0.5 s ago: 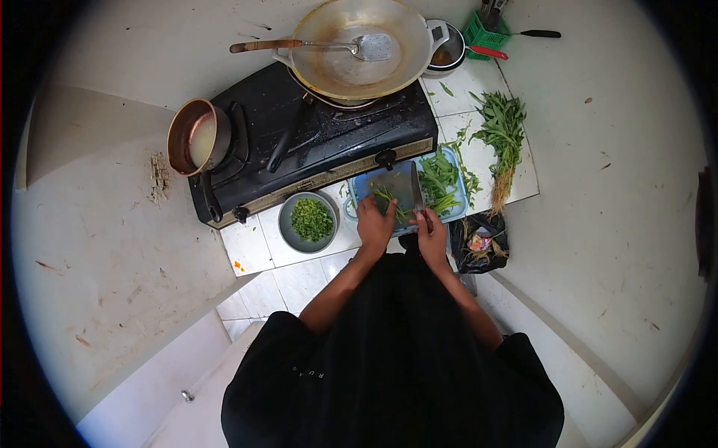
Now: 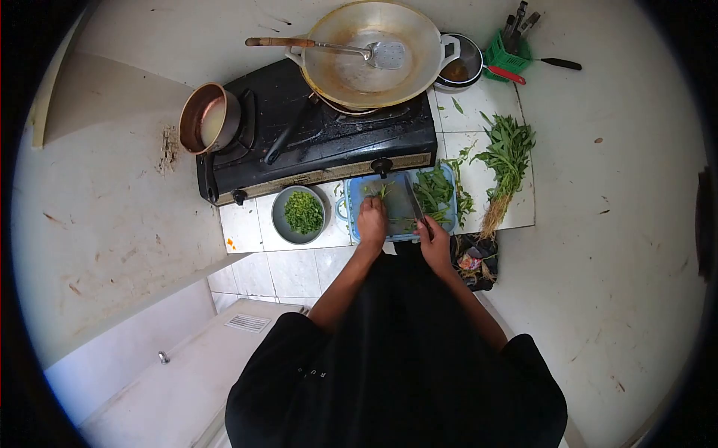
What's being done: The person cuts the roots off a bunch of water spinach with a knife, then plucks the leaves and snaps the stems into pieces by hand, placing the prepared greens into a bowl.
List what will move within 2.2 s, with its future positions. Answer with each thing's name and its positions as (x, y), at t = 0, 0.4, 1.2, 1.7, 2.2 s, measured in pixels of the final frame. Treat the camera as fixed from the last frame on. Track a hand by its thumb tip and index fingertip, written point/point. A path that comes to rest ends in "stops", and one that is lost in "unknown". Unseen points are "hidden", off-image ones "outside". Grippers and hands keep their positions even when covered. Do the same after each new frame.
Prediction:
kitchen knife: (416, 205) (406, 205) (392, 203) stops
left hand: (381, 200)/(379, 193) (368, 200)/(367, 194) (371, 198)/(369, 192) (372, 193)/(365, 181) (370, 192)/(370, 186)
right hand: (420, 222)/(420, 215) (418, 222)/(418, 215) (404, 216)/(404, 208) (403, 216)/(403, 209) (401, 224)/(401, 221)

